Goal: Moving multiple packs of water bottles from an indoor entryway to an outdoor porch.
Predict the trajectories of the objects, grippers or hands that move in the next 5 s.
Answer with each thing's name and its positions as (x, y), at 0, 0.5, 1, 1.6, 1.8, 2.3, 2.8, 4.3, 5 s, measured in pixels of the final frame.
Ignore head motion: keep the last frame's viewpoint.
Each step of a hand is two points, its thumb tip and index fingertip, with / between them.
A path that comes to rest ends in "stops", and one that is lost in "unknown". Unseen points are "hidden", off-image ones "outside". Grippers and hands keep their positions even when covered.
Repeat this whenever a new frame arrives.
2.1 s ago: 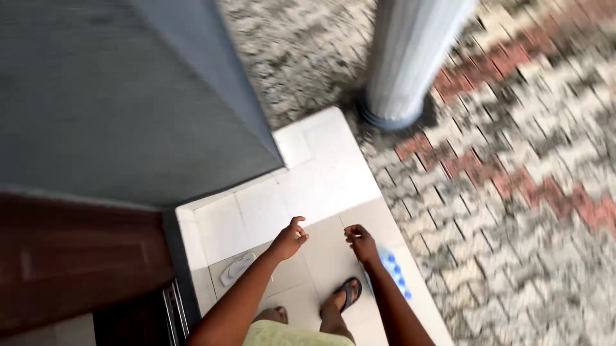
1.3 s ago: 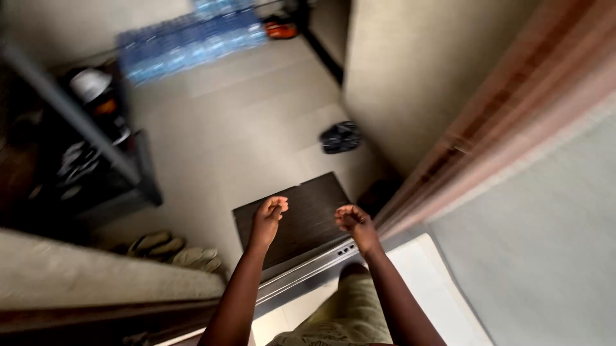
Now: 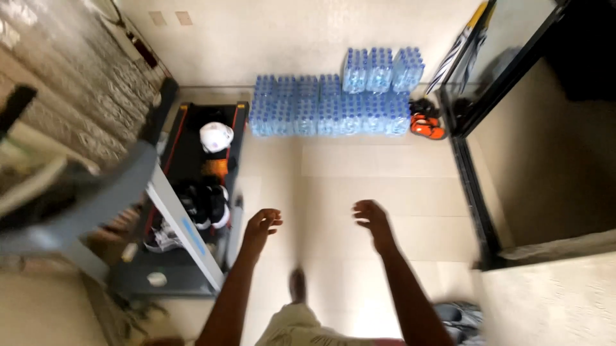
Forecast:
left hand: (273, 215)/(279, 215) (308, 90)/(313, 95) (330, 43)/(334, 49) (350, 33)/(352, 38) (358, 53)/(351, 51) (367, 4)/(371, 11) outside outside (351, 49)/(353, 56)
right hand: (364, 207)/(358, 207) (389, 115)/(385, 117) (393, 51)/(391, 56) (372, 37)/(372, 41) (369, 47)/(371, 49) outside outside outside (370, 16)/(368, 29)

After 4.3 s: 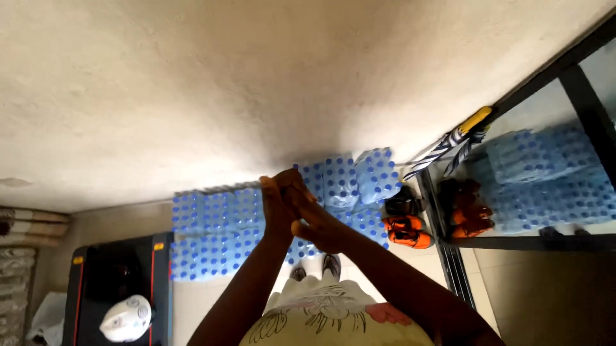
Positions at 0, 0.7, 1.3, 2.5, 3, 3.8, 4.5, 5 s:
shrink-wrapped pack of blue-capped water bottles: (309, 180) (309, 180) (306, 188) (334, 264) outside outside outside outside
left hand: (259, 180)/(302, 196) (291, 216)/(295, 220) (297, 203)/(300, 214) (306, 240)/(301, 243) outside outside outside outside
right hand: (296, 229)/(284, 200) (310, 178)/(312, 180) (296, 168)/(301, 167) (374, 269)/(364, 280) outside outside outside outside

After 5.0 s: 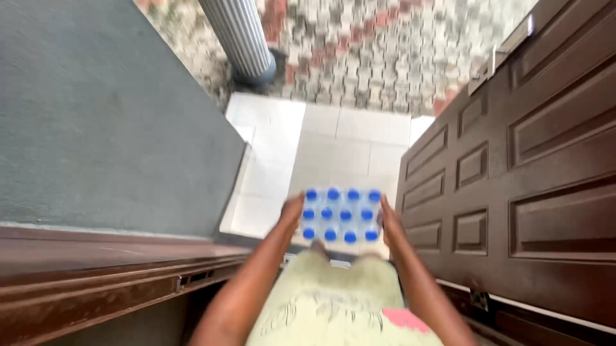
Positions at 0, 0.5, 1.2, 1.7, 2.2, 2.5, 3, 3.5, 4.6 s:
shrink-wrapped pack of blue-capped water bottles: (341, 216) (348, 142) (354, 130) (352, 142) (352, 130) (352, 130) hidden hidden hidden
left hand: (304, 192)/(309, 201) (321, 127)/(323, 133) (336, 122)/(334, 129) (337, 141)/(335, 147) (320, 134)/(321, 137) (292, 160)/(292, 163) (336, 275)/(335, 275) outside outside
right hand: (383, 204)/(376, 213) (376, 126)/(378, 139) (366, 127)/(364, 133) (361, 137)/(361, 144) (335, 120)/(337, 122) (304, 127)/(305, 128) (314, 246)/(316, 248) outside outside

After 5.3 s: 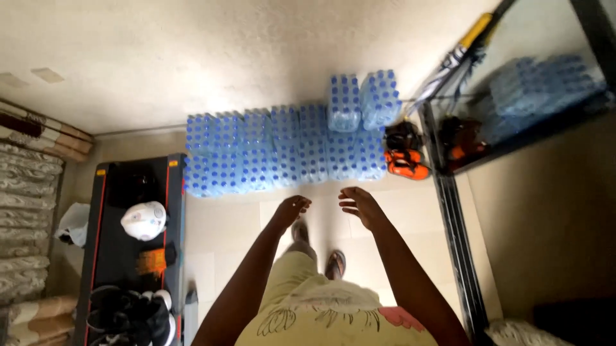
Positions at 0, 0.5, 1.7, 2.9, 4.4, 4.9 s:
shrink-wrapped pack of blue-capped water bottles: (345, 102) (345, 102) (347, 102) (333, 203) outside outside
left hand: (306, 200)/(309, 203) (317, 131)/(318, 132) (353, 86)/(342, 84) (355, 174)/(336, 176) outside outside
right hand: (347, 192)/(343, 195) (350, 133)/(346, 137) (349, 116)/(344, 122) (346, 236)/(336, 234) outside outside

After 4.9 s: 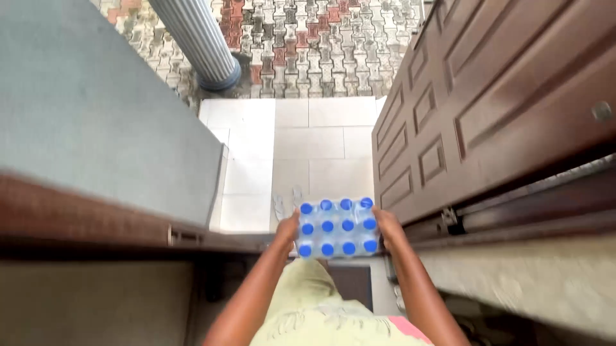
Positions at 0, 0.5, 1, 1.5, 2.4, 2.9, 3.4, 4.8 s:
shrink-wrapped pack of blue-capped water bottles: (337, 228) (331, 127) (331, 106) (323, 118) (322, 118) (322, 118) hidden hidden
left hand: (298, 215)/(305, 227) (299, 113)/(299, 125) (311, 100)/(309, 108) (307, 120)/(306, 126) (289, 97)/(288, 98) (266, 155)/(264, 156) (347, 256)/(341, 261) outside
right hand: (374, 217)/(368, 223) (363, 114)/(361, 123) (352, 100)/(353, 107) (332, 111)/(335, 117) (301, 94)/(302, 96) (258, 118)/(260, 120) (316, 243)/(319, 243) outside

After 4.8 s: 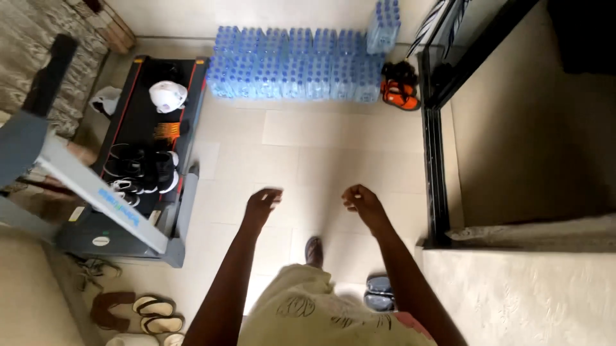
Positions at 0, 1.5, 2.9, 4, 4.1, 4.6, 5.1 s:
shrink-wrapped pack of blue-capped water bottles: (384, 26) (384, 26) (383, 25) (327, 100) (322, 121) (267, 303) outside
left hand: (275, 192)/(281, 192) (388, 30)/(391, 35) (376, 56)/(383, 53) (327, 154)/(329, 148) (326, 176)/(325, 169) outside/(299, 330) outside
right hand: (348, 192)/(347, 194) (409, 2)/(410, 4) (381, 22)/(389, 18) (313, 71)/(312, 67) (302, 94)/(299, 90) (225, 306)/(220, 298) outside

